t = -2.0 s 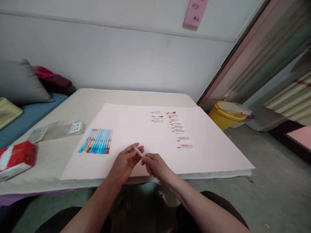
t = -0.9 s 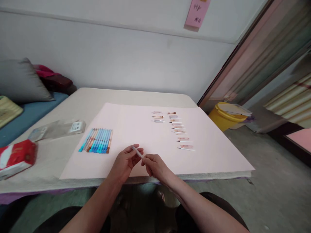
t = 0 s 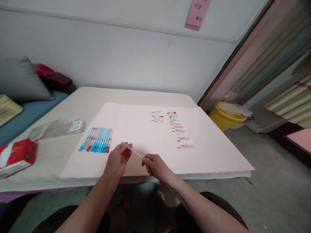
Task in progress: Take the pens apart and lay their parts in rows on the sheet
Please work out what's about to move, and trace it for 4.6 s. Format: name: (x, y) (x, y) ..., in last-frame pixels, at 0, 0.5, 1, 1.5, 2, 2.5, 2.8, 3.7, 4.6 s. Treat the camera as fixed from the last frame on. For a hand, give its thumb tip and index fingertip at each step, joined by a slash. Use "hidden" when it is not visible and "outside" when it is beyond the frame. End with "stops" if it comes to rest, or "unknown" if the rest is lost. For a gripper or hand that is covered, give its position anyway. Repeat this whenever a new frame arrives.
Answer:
pale lavender pen barrel: (127, 146) (122, 144) (120, 145) (138, 153) (138, 157) (133, 156) (140, 160) (136, 148) hidden
white pen refill: (137, 153) (135, 152) (136, 152) (138, 151) (137, 152) (137, 154) (143, 159) (137, 146) (157, 126)
left hand: (127, 145)/(127, 144) (122, 143)/(122, 142) (120, 143)/(119, 143) (138, 151)/(137, 150) (138, 153)/(137, 155) (135, 150)/(133, 152) (143, 156)/(145, 156) unknown
right hand: (143, 160)/(142, 166) (144, 159)/(136, 157) (145, 158)/(138, 156) (145, 157)/(139, 157) (143, 160)/(137, 162) (149, 150)/(146, 155) (146, 151)/(143, 153) (137, 149)/(132, 148) (160, 126)/(157, 125)

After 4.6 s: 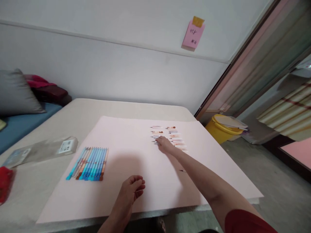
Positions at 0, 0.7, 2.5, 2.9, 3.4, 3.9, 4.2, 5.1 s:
cream and brown pen: (104, 165) (104, 165) hidden hidden (140, 186) (137, 184) stops
left hand: (143, 179)/(142, 179) (145, 183)/(144, 182) (128, 183)/(130, 180) (128, 185)/(131, 184) (131, 180)/(132, 175) (135, 180)/(135, 178) (135, 180)/(135, 179) (135, 182)/(136, 175)
right hand: (161, 144)/(156, 142) (162, 148)/(161, 148) unknown

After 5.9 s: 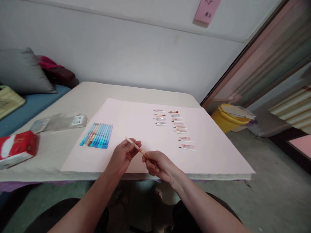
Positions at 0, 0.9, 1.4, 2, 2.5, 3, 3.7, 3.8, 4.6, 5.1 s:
cream and brown pen: (141, 151) (141, 153) (140, 153) (142, 152) (141, 151) (144, 154) (153, 151) (155, 149) (153, 153) (152, 154)
white pen refill: hidden hidden hidden hidden hidden (138, 150) (143, 154) (141, 151) (140, 152) (142, 156)
left hand: (134, 143)/(135, 141) (135, 144)/(136, 145) (136, 144)/(135, 147) (138, 144)/(140, 142) (138, 145)/(139, 144) (128, 142)/(129, 145) (135, 146)/(136, 149) (131, 145)/(132, 147) (140, 150)/(140, 152) (141, 153)/(141, 154)
right hand: (147, 152)/(144, 161) (142, 155)/(145, 163) (141, 157)/(146, 164) (143, 154)/(146, 163) (143, 154)/(147, 163) (143, 156)/(149, 164) (147, 155)/(147, 155) (150, 154)/(150, 153) (147, 157)/(146, 155) (151, 147)/(148, 151)

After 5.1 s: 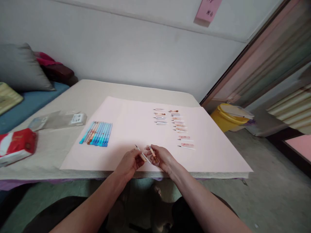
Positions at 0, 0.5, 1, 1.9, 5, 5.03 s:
cream and brown pen: (153, 153) (145, 153) (137, 148) (159, 128) (163, 127) (163, 127)
white pen refill: (143, 155) (143, 157) (134, 150) (157, 131) (161, 129) (161, 129)
left hand: (142, 151)/(142, 152) (144, 151)/(143, 151) (142, 151)/(141, 151) (143, 148)/(142, 149) (130, 142)/(128, 142) (131, 143)/(129, 142)
right hand: (151, 146)/(148, 149) (142, 153)/(140, 150) (141, 154)/(136, 151) (162, 132)/(157, 130) unknown

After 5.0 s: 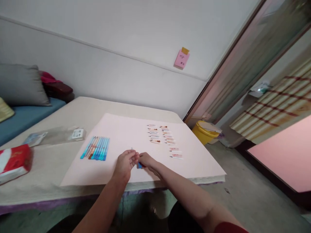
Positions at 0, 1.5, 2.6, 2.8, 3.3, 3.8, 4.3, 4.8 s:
light blue pen: hidden (151, 156) (148, 158) (148, 158) (150, 159) (154, 156) (156, 156) (159, 153)
light blue pen front barrel: hidden hidden hidden hidden (138, 154) (131, 156) (133, 157) (142, 160)
white pen refill: hidden hidden hidden hidden hidden (139, 159) (144, 160) (149, 158)
left hand: (136, 152)/(134, 152) (145, 155)/(143, 154) (140, 155)/(138, 154) (139, 154)/(138, 155) (139, 154)/(138, 154) (131, 154)/(130, 154) (133, 156)/(132, 156) (140, 157)/(140, 157)

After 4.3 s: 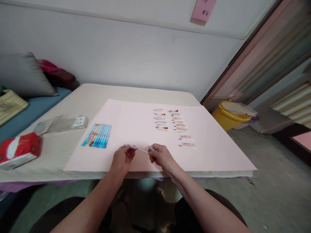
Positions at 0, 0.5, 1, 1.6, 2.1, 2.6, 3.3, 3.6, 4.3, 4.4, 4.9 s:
light blue pen front barrel: (131, 146) (141, 150) (140, 147) (133, 143) (127, 142) (127, 142) (126, 141) (126, 142) (133, 145) (134, 145) (138, 149)
white pen refill: (143, 151) (147, 149) (144, 147) (144, 143) (143, 146) (142, 146) (142, 147) (142, 147) (144, 149) (144, 149) (144, 152)
left hand: (131, 146)/(130, 146) (138, 147)/(138, 147) (138, 145)/(137, 143) (131, 143)/(130, 141) (125, 141)/(124, 141) (125, 141)/(124, 140) (126, 140)/(124, 138) (126, 140)/(124, 138) (132, 144)/(131, 142) (133, 145)/(132, 143) (137, 147)/(136, 147)
right hand: (151, 154)/(149, 153) (155, 151)/(153, 150) (152, 151)/(150, 150) (153, 148)/(152, 146) (152, 150)/(151, 149) (152, 150)/(151, 150) (152, 151)/(151, 150) (152, 152)/(150, 151) (151, 152)/(150, 152) (151, 153)/(150, 154) (148, 153)/(149, 156)

